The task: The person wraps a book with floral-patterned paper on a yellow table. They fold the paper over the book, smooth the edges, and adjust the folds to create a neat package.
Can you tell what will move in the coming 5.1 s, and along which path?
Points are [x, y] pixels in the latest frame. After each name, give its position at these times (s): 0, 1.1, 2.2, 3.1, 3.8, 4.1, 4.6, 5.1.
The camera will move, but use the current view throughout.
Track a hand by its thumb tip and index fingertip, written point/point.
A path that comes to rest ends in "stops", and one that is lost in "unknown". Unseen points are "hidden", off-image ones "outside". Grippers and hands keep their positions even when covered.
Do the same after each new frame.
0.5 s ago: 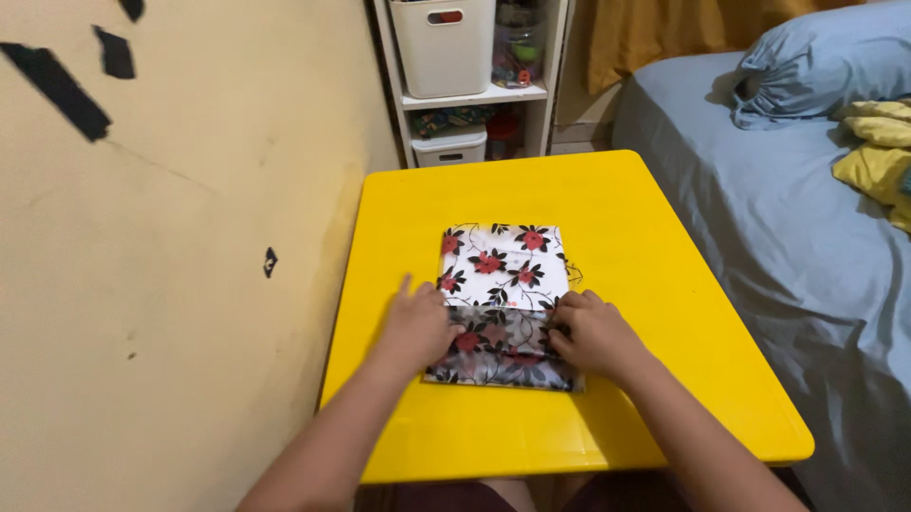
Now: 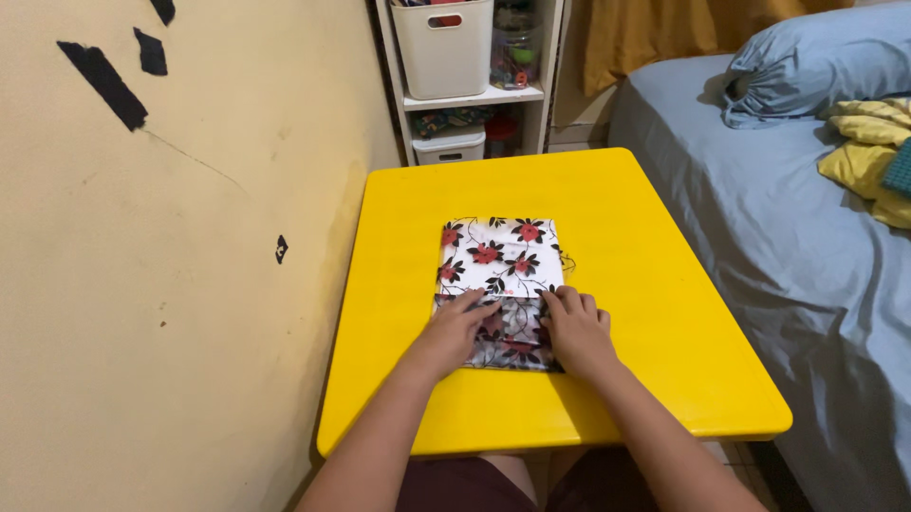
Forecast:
left hand: [476, 326]/[496, 302] [433, 350]/[454, 332] [451, 336]/[423, 302] [474, 343]/[488, 322] [468, 325]/[439, 320] [464, 315]/[436, 310] [459, 313]/[454, 309] [478, 326]/[481, 304]
right hand: [545, 322]/[546, 293] [579, 358]/[568, 346] [556, 338]/[570, 313] [499, 333]/[524, 298] [550, 321]/[572, 317] [555, 301]/[572, 296] [549, 307]/[544, 287] [546, 306]/[554, 276]

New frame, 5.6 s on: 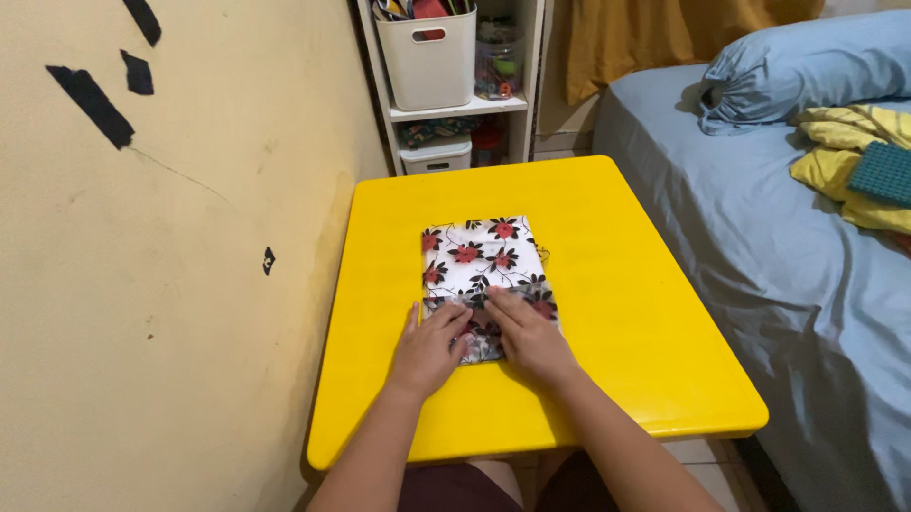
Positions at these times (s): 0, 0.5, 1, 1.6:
left hand: [467, 340]/[467, 313] [477, 336]/[458, 306] [484, 334]/[485, 301] [479, 330]/[453, 297]
right hand: [506, 327]/[493, 299] [500, 326]/[514, 293] [498, 328]/[515, 292] [501, 325]/[532, 289]

